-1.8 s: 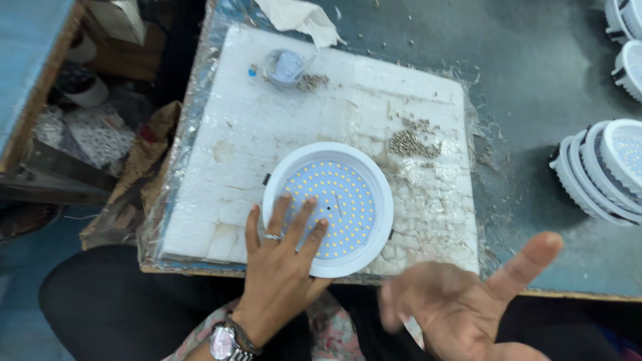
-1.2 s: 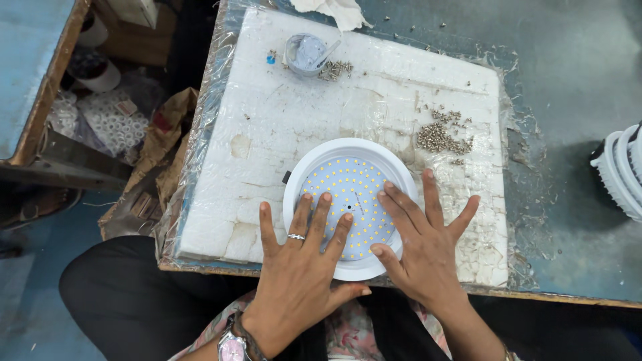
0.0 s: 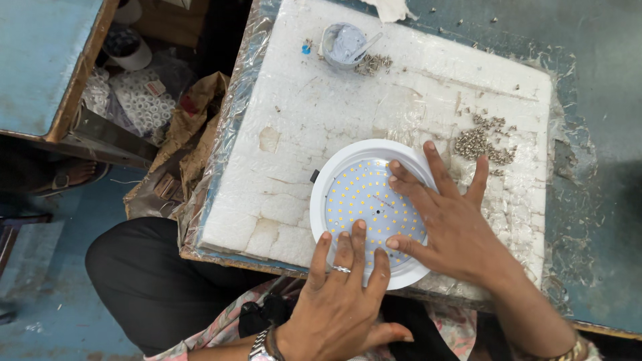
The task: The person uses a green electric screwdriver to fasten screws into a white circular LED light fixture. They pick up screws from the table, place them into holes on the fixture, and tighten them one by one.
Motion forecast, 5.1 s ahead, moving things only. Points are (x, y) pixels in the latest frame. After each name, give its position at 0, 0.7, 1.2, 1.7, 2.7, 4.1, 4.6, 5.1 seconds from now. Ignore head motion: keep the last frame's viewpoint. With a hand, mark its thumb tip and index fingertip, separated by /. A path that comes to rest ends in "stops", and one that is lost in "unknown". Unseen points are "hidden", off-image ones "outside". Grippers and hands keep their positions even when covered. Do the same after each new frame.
left hand: (408, 338)/(374, 249) (404, 339)/(381, 252) (394, 330)/(379, 256) (383, 320)/(379, 253) (365, 292)/(362, 244) (365, 297)/(361, 249) stops
right hand: (386, 241)/(396, 181) (377, 246)/(396, 181) (375, 249)/(397, 184) (472, 220)/(490, 215) (394, 296)/(416, 250) stops

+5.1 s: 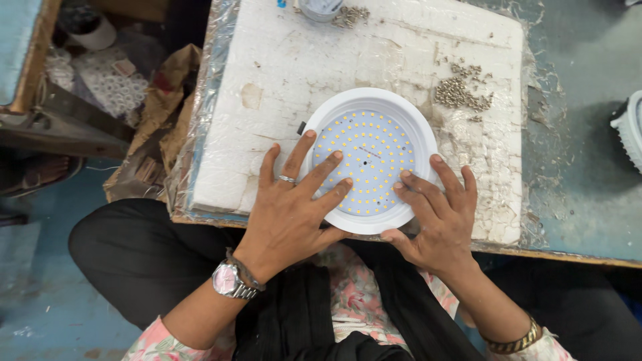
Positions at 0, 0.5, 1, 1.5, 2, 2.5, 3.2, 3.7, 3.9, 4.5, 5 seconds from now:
left hand: (351, 232)/(346, 188) (351, 235)/(345, 188) (346, 237)/(344, 189) (344, 237)/(343, 192) (359, 246)/(366, 191) (432, 90)/(448, 82) (423, 89)/(443, 79) (426, 87)/(450, 80) (431, 85)/(454, 82) (440, 89)/(448, 91) (458, 88)/(458, 89)
right hand: (377, 231)/(399, 187) (375, 233)/(398, 189) (374, 235)/(397, 188) (371, 236)/(395, 191) (399, 222)/(418, 200) (437, 200)/(444, 194) (434, 214)/(437, 207) (432, 212)/(436, 205) (431, 212)/(435, 205) (431, 212)/(431, 206) outside

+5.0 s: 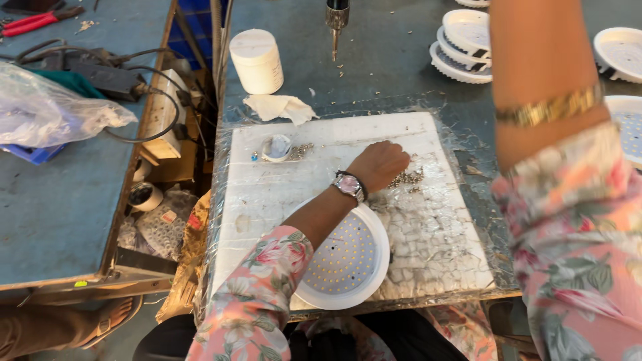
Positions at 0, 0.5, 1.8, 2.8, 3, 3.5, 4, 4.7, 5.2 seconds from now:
green electric screwdriver: (337, 16) (340, 75) (506, 82) (413, 95) (412, 92) (383, 103) (377, 107) (369, 112) (431, 113)
small metal screw: hidden hidden hidden (315, 222) (316, 221) (301, 214) (295, 213) (279, 220) hidden
left hand: (396, 166)/(396, 167) (363, 185)/(367, 180) (361, 180)/(351, 181) (321, 231)/(314, 228) (322, 230)/(312, 229) (324, 230)/(316, 211) (322, 225)/(312, 206) (321, 226)/(309, 207) (328, 242)/(329, 241)
right hand: (490, 33)/(492, 32) (478, 51)/(468, 54) (531, 109)/(462, 95) (406, 125)/(341, 122) (406, 124)/(340, 122) (359, 135)/(323, 116) (357, 134)/(316, 119) (347, 141)/(307, 126) (452, 135)/(389, 111)

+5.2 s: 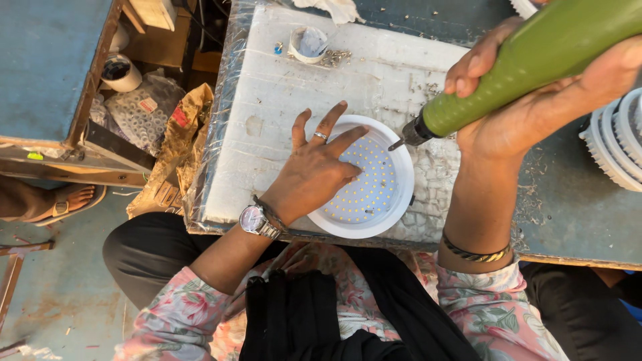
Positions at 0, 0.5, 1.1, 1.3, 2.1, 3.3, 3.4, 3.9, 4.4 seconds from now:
green electric screwdriver: (532, 58) (549, 65) (602, 56) (603, 65) (591, 82) (545, 57) (539, 69) (544, 64) (525, 77)
small metal screw: hidden hidden (378, 172) (380, 177) (377, 177) (393, 158) (392, 159) (394, 157) (401, 168)
left hand: (351, 182)/(353, 181) (354, 176)/(351, 170) (375, 177)/(373, 171) (377, 189)/(362, 180) (387, 189)/(370, 184) (382, 183)/(387, 160) (380, 179)/(387, 158) (379, 176)/(389, 156) (378, 178)/(390, 152)
right hand: (619, 86)/(515, 36) (640, 88)/(523, 40) outside/(519, 60) (641, 116)/(517, 69) (632, 130)/(508, 69) (577, 95)/(496, 51) (578, 98)/(498, 52) (590, 96)/(507, 50) (572, 103)/(488, 62)

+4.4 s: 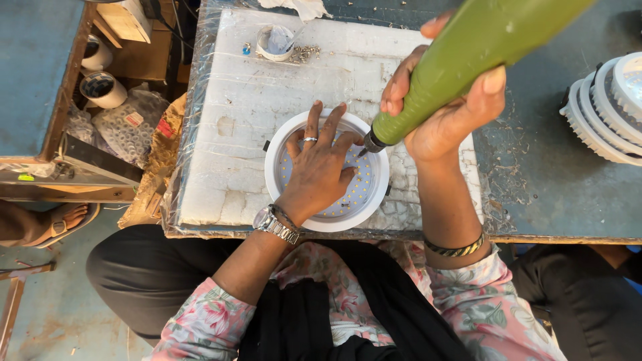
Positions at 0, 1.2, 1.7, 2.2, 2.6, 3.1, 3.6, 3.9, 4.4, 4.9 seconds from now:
green electric screwdriver: (466, 55) (515, 101) (484, 105) (452, 113) (422, 102) (382, 78) (343, 57) (319, 57) (371, 52) (513, 76)
small metal screw: hidden (352, 201) (357, 197) (357, 184) (346, 182) (311, 166) (303, 164) (284, 171) (290, 175) hidden
left hand: (351, 172)/(360, 145) (341, 212)/(334, 209) (337, 214)/(330, 209) (337, 205)/(329, 193) (336, 218)/(335, 186) (304, 204)/(299, 172) (306, 202)/(288, 168) (308, 203)/(291, 162) (307, 210)/(292, 159) (345, 183)/(339, 188)
right hand: (510, 77)/(433, 44) (590, 150)/(443, 101) (625, 138)/(453, 91) (568, 142)/(447, 77) (492, 136)/(415, 64) (449, 108)/(368, 48) (402, 70)/(324, 38) (371, 48)/(296, 45) (452, 49)/(348, 43) (616, 87)/(503, 63)

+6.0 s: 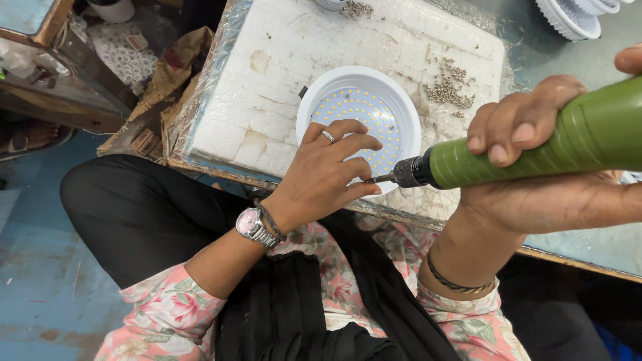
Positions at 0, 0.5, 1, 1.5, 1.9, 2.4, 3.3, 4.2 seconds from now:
green electric screwdriver: (562, 140) (528, 120) (526, 126) (527, 123) (516, 144) (531, 145) outside outside
small metal screw: (367, 182) (365, 172) (363, 171) (367, 168) (363, 162) (360, 160) hidden hidden
left hand: (373, 194)/(358, 183) (375, 212)/(360, 169) (362, 213)/(366, 163) (364, 201)/(374, 158) (365, 193)/(371, 153) (360, 192)/(372, 151) (367, 191)/(366, 133) (371, 181)/(362, 125)
right hand: outside/(542, 132) (624, 182)/(522, 81) (612, 187)/(505, 92) (592, 185)/(495, 94) (593, 215)/(492, 116) (604, 210)/(495, 111) outside outside

